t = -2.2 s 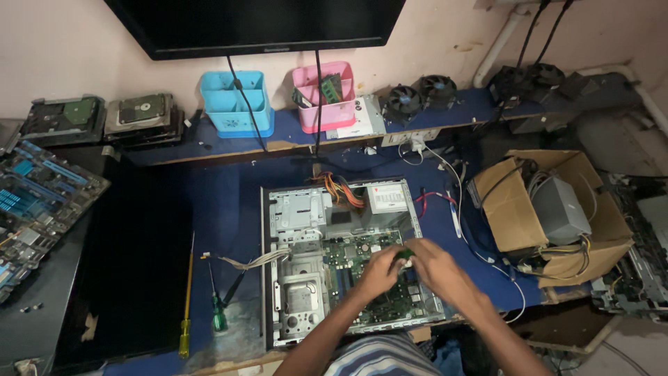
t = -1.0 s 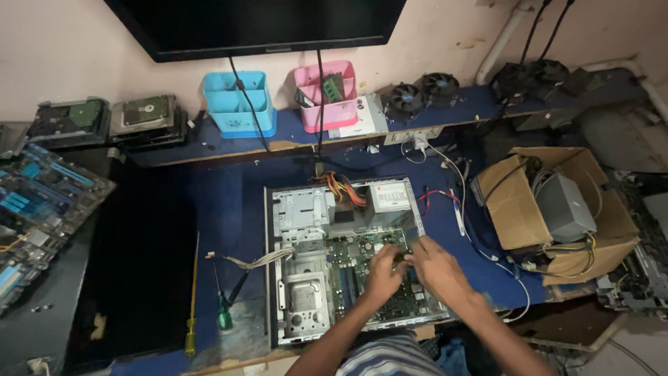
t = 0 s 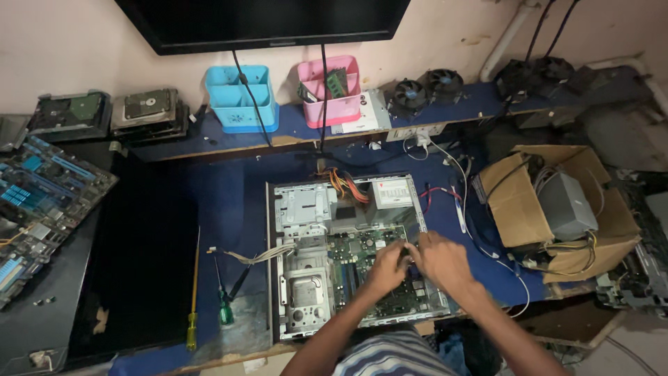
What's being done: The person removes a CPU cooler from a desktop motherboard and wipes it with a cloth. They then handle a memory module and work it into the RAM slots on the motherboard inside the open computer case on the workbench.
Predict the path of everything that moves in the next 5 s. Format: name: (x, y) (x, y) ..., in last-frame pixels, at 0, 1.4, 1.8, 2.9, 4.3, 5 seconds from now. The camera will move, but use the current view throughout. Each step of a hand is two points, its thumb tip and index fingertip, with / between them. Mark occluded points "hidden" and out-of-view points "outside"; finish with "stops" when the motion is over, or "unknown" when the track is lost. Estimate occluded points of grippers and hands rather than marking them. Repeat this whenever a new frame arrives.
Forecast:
green-handled screwdriver: (407, 252) (407, 253) (407, 252) (409, 255) (419, 254) (406, 273)
left hand: (407, 257)/(407, 246) (410, 260)/(410, 245) (408, 258)/(408, 248) (412, 259)/(412, 249) (349, 250)/(349, 240) (339, 260)/(338, 251)
right hand: (409, 247)/(424, 247) (426, 258)/(413, 241) (416, 251)/(422, 245) (410, 250)/(424, 245) (410, 252)/(419, 244) (393, 269)/(400, 260)

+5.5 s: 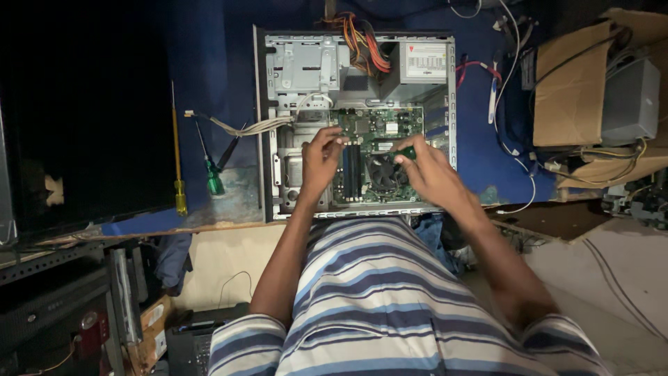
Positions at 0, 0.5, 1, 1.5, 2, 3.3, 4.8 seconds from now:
green-handled screwdriver: (405, 155) (382, 149) (378, 144) (378, 139) (380, 136) (381, 135) (383, 131)
left hand: (342, 136)/(343, 125) (383, 155)/(387, 137) (383, 145)/(383, 131) (383, 139)/(386, 121) (381, 142)/(383, 133) (382, 141)/(382, 124) (378, 138)/(383, 127)
right hand: (398, 156)/(400, 147) (380, 145)/(394, 137) (389, 152)/(387, 138) (384, 146)/(385, 130) (380, 134)/(393, 127) (391, 143)/(380, 127) (384, 139)/(390, 122)

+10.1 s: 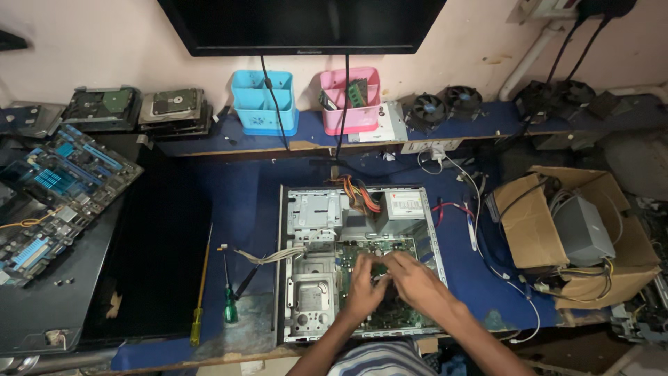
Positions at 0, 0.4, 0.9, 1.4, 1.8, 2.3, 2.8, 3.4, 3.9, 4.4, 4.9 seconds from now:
right hand: (396, 277)/(383, 260) (384, 263)/(396, 256) (397, 272)/(383, 256) (382, 266)/(394, 255) (395, 272)/(381, 256) (388, 273)/(389, 257) (389, 268)/(395, 260) (394, 271)/(385, 255) (387, 272)/(392, 256) (396, 272)/(386, 256) (393, 274)/(379, 256)

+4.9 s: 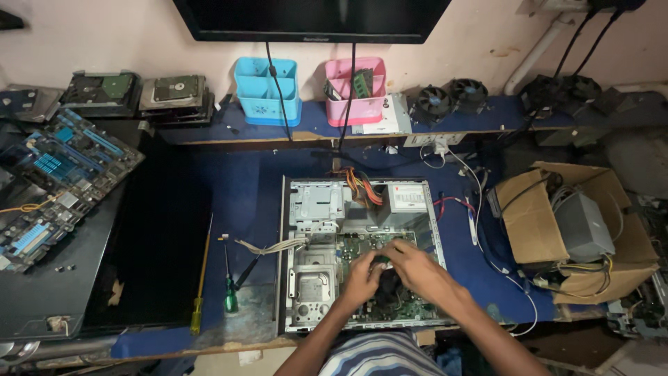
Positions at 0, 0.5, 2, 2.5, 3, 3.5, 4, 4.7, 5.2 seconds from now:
green-handled screwdriver: (381, 260) (383, 258) (386, 258) (389, 256) (385, 258) (394, 257) (384, 259) stops
right hand: (393, 266)/(380, 248) (388, 262)/(394, 252) (394, 265)/(388, 247) (389, 262)/(395, 250) (392, 263)/(385, 247) (387, 263)/(399, 253) (394, 263)/(384, 249) stops

